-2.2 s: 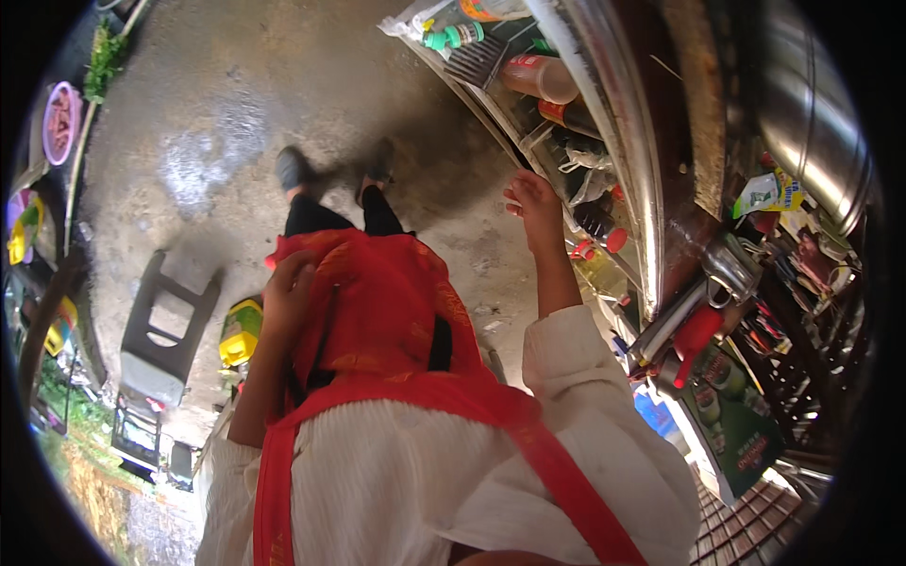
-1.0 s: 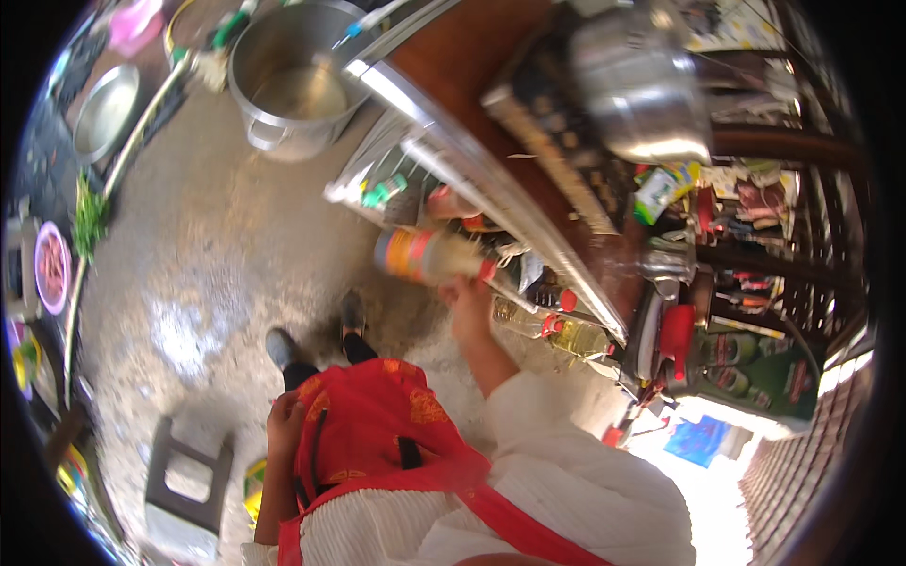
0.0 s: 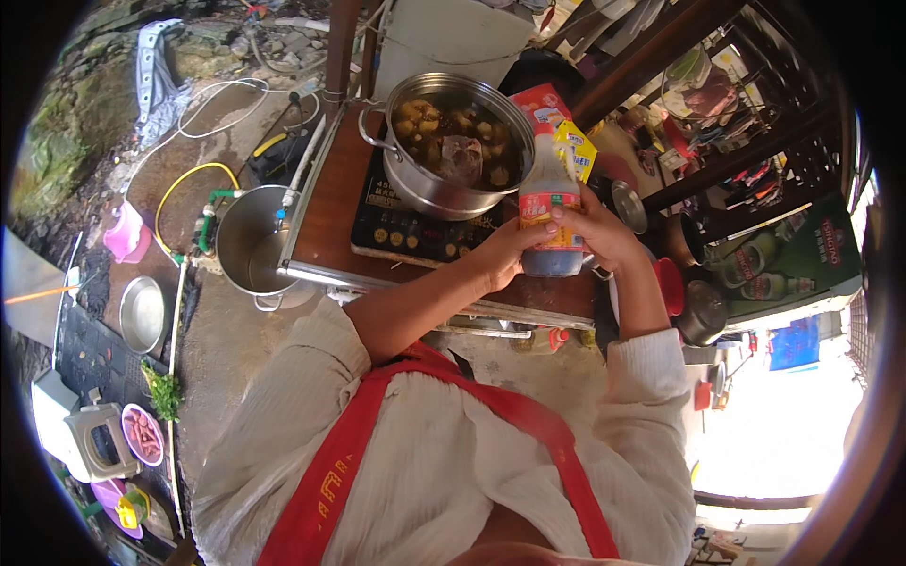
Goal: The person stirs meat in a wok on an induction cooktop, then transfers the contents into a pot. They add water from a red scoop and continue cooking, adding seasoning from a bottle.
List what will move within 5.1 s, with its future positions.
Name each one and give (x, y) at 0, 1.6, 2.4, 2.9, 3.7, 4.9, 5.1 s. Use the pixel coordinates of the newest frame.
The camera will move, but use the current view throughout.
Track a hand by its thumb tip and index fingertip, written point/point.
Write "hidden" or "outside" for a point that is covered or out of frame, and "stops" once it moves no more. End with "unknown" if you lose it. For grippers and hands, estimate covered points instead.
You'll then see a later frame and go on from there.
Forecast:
sauce bottle with red cap and orange label: (549, 212) (544, 194) (524, 303) (418, 362) hidden hidden hidden
left hand: (552, 225)/(562, 219) (547, 201)/(552, 199) (491, 343)/(500, 281) (339, 414)/(320, 391) (267, 442)/(264, 438) (359, 348)/(354, 339) (396, 352)/(388, 344)
right hand: (551, 207)/(563, 184) (543, 178)/(542, 176) (550, 300)/(550, 299) (420, 358)/(424, 359) (382, 275)/(379, 273) (623, 369)/(621, 366) (666, 348)/(660, 348)

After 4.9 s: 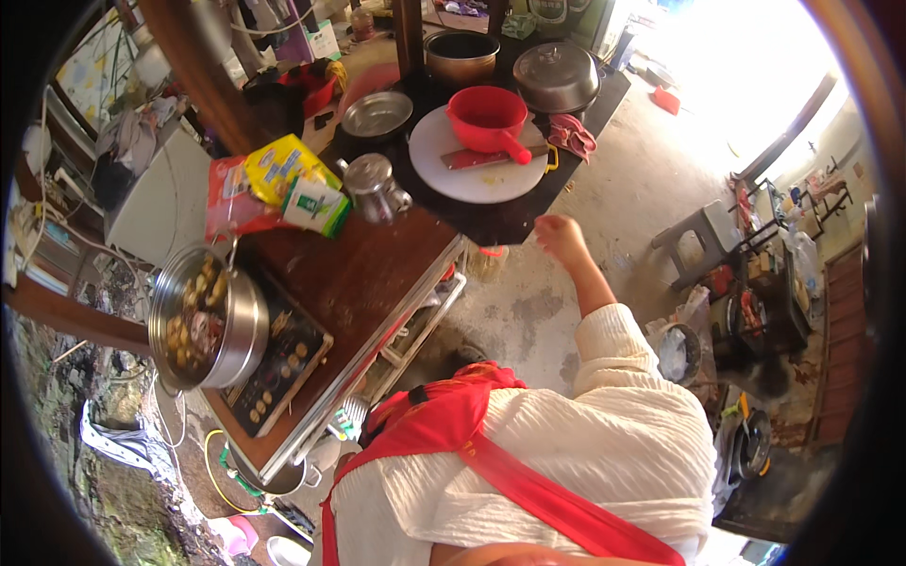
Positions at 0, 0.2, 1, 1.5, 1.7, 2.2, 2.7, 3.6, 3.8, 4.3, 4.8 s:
domed steel pot lid: (555, 76) (555, 76) (555, 76) (555, 76) (555, 76) (551, 82) (549, 82) (201, 252) (172, 303) (181, 307) (179, 313)
left hand: (362, 456)/(357, 450) (378, 434)/(373, 431) (407, 412)/(400, 411) (420, 428)/(414, 428) (418, 424)/(413, 425) (447, 392)/(438, 396) (501, 382)/(492, 391) (415, 457)/(410, 458) (418, 477)/(415, 476) (422, 487)/(421, 487) (404, 477)/(405, 477)
right hand: (537, 230)/(534, 228) (551, 159)/(550, 162) (542, 160)/(539, 161) (515, 139)/(515, 136) (527, 148)/(529, 144) (547, 61)/(550, 43) (540, 53)/(538, 44) (164, 201)/(151, 184) (138, 274)/(130, 252) (142, 290)/(135, 269) (164, 291)/(138, 260)

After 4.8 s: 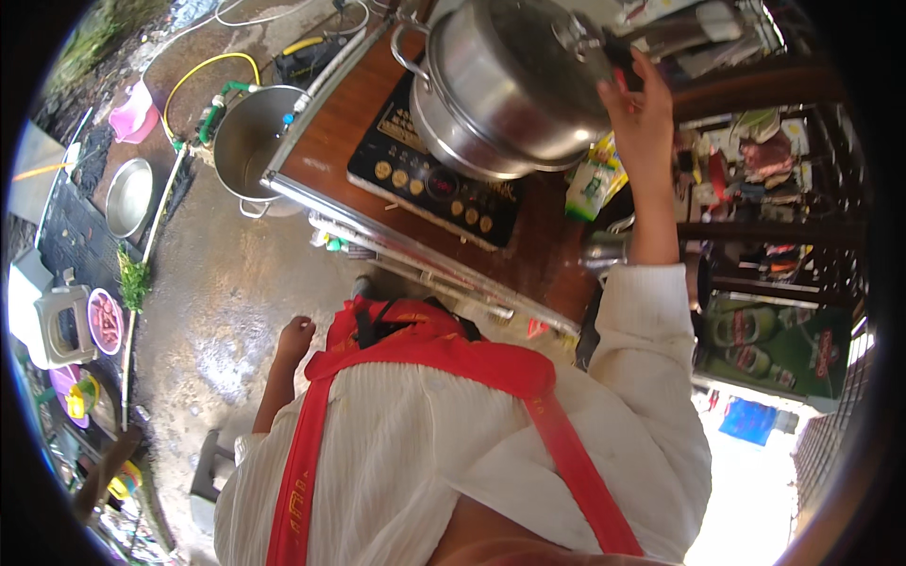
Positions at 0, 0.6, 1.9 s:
left hand: (309, 325)/(306, 322) (408, 293)/(409, 279) (462, 284)/(480, 264)
right hand: (597, 91)/(629, 57) (520, 407)/(523, 396) (489, 434)/(476, 425)

